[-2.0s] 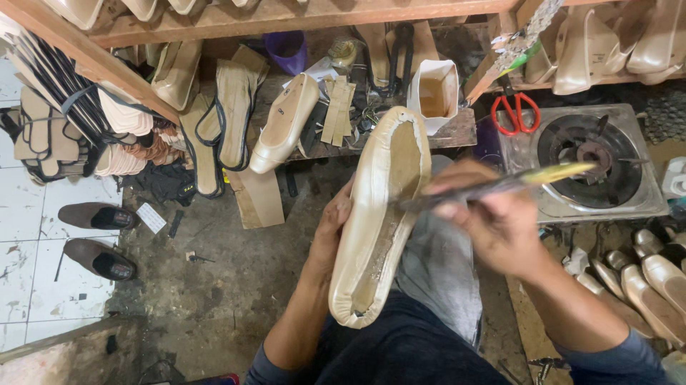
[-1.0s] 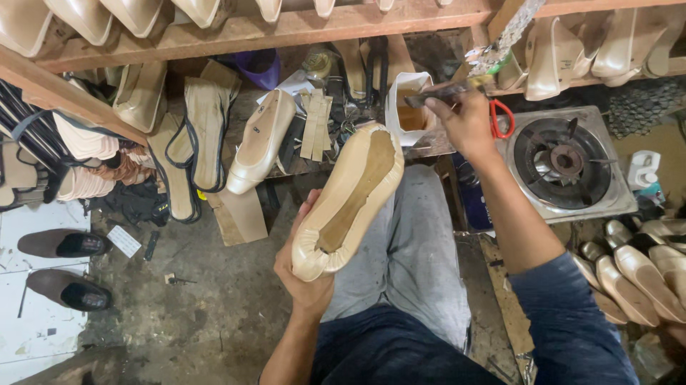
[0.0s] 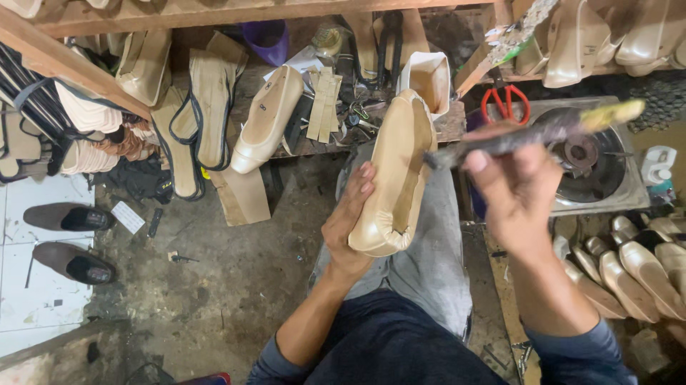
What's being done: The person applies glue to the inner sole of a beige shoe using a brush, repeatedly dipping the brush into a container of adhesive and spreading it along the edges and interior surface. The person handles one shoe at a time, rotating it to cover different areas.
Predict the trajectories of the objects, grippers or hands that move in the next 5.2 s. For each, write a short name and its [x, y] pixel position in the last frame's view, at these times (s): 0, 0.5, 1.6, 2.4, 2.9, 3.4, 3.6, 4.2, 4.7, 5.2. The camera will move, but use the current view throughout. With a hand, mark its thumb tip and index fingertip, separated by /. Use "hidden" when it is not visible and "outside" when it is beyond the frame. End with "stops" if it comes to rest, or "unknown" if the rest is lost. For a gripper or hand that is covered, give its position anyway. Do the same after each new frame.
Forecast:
beige shoe without outsole: [398, 176] [413, 181] [410, 183] [414, 190] [419, 197] [391, 182] [381, 182] [404, 176] [408, 186] [411, 193]
glue brush with yellow-tipped handle: [536, 135] [522, 213] [531, 214] [524, 286] [516, 294] [436, 84] [434, 76] [514, 228] [528, 173] [534, 244]
left hand: [390, 217]/[371, 181] [404, 224]/[391, 202] [402, 226]/[394, 201] [407, 229]/[393, 194] [408, 231]/[395, 191] [374, 213]/[357, 175] [364, 210]/[349, 176] [394, 211]/[377, 178] [402, 223]/[387, 192] [402, 226]/[389, 192]
right hand: [472, 159]/[472, 145] [462, 208]/[465, 189] [459, 226]/[456, 209] [448, 262]/[451, 244] [461, 289]/[451, 254] [427, 97]/[434, 89] [429, 99]/[442, 94] [442, 221]/[446, 200] [463, 211]/[461, 196] [452, 251]/[451, 229]

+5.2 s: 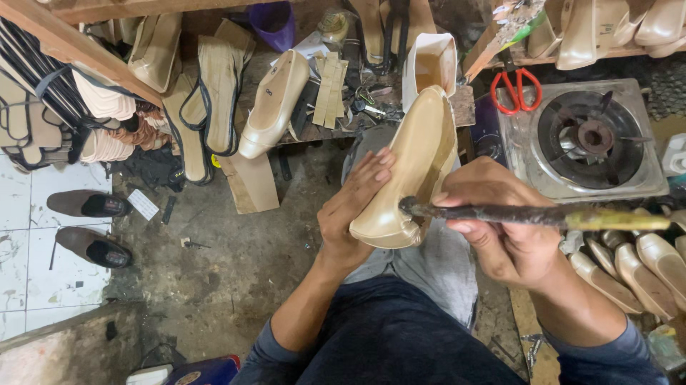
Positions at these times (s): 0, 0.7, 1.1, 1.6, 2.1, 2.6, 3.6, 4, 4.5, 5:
beige shoe without outsole: [413, 171] [418, 188] [416, 194] [413, 202] [412, 207] [407, 210] [414, 205] [383, 205] [383, 204] [390, 201]
glue brush with yellow-tipped handle: [533, 215] [538, 271] [536, 256] [542, 259] [534, 284] [520, 281] [552, 101] [445, 63] [456, 54] [506, 172]
left hand: [403, 205]/[389, 169] [406, 215]/[397, 172] [408, 218]/[400, 173] [409, 228]/[403, 176] [409, 234]/[405, 173] [414, 241]/[406, 176] [371, 200]/[378, 169] [340, 175]/[389, 171] [342, 169]/[391, 167] [357, 176]/[363, 148]
right hand: [450, 224]/[450, 202] [443, 239]/[448, 216] [453, 228]/[451, 208] [462, 227]/[456, 214] [444, 241]/[447, 214] [439, 231]/[441, 204] [479, 137]/[475, 122] [431, 78]/[444, 69] [448, 81]/[463, 73] [443, 153]/[457, 133]

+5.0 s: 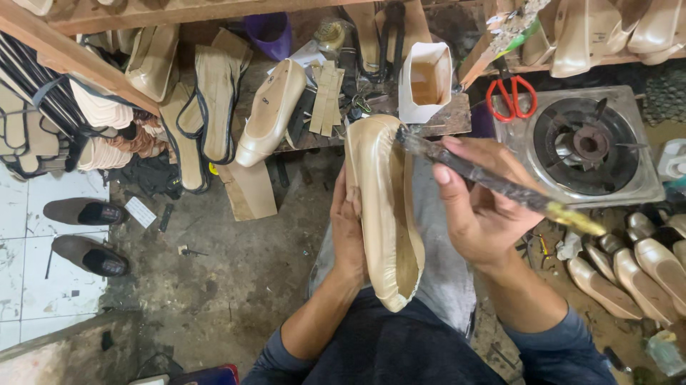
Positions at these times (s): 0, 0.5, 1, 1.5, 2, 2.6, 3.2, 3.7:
beige shoe without outsole: [386, 211] [385, 213] [388, 217] [390, 225] [388, 224] [389, 224] [389, 226] [394, 227]
glue brush with yellow-tipped handle: [499, 184] [500, 199] [487, 218] [454, 243] [451, 249] [452, 245] [440, 258] [445, 239]
left hand: [352, 186]/[359, 157] [356, 196]/[352, 162] [359, 205]/[354, 166] [354, 197]/[368, 164] [354, 193]/[371, 164] [346, 203]/[371, 163] [352, 187]/[378, 162] [358, 189]/[385, 167]
right hand: [437, 164]/[451, 145] [432, 178]/[444, 158] [431, 181]/[444, 164] [421, 210]/[424, 176] [423, 205]/[425, 178] [424, 206]/[424, 179] [418, 225]/[412, 199] [419, 206]/[417, 183]

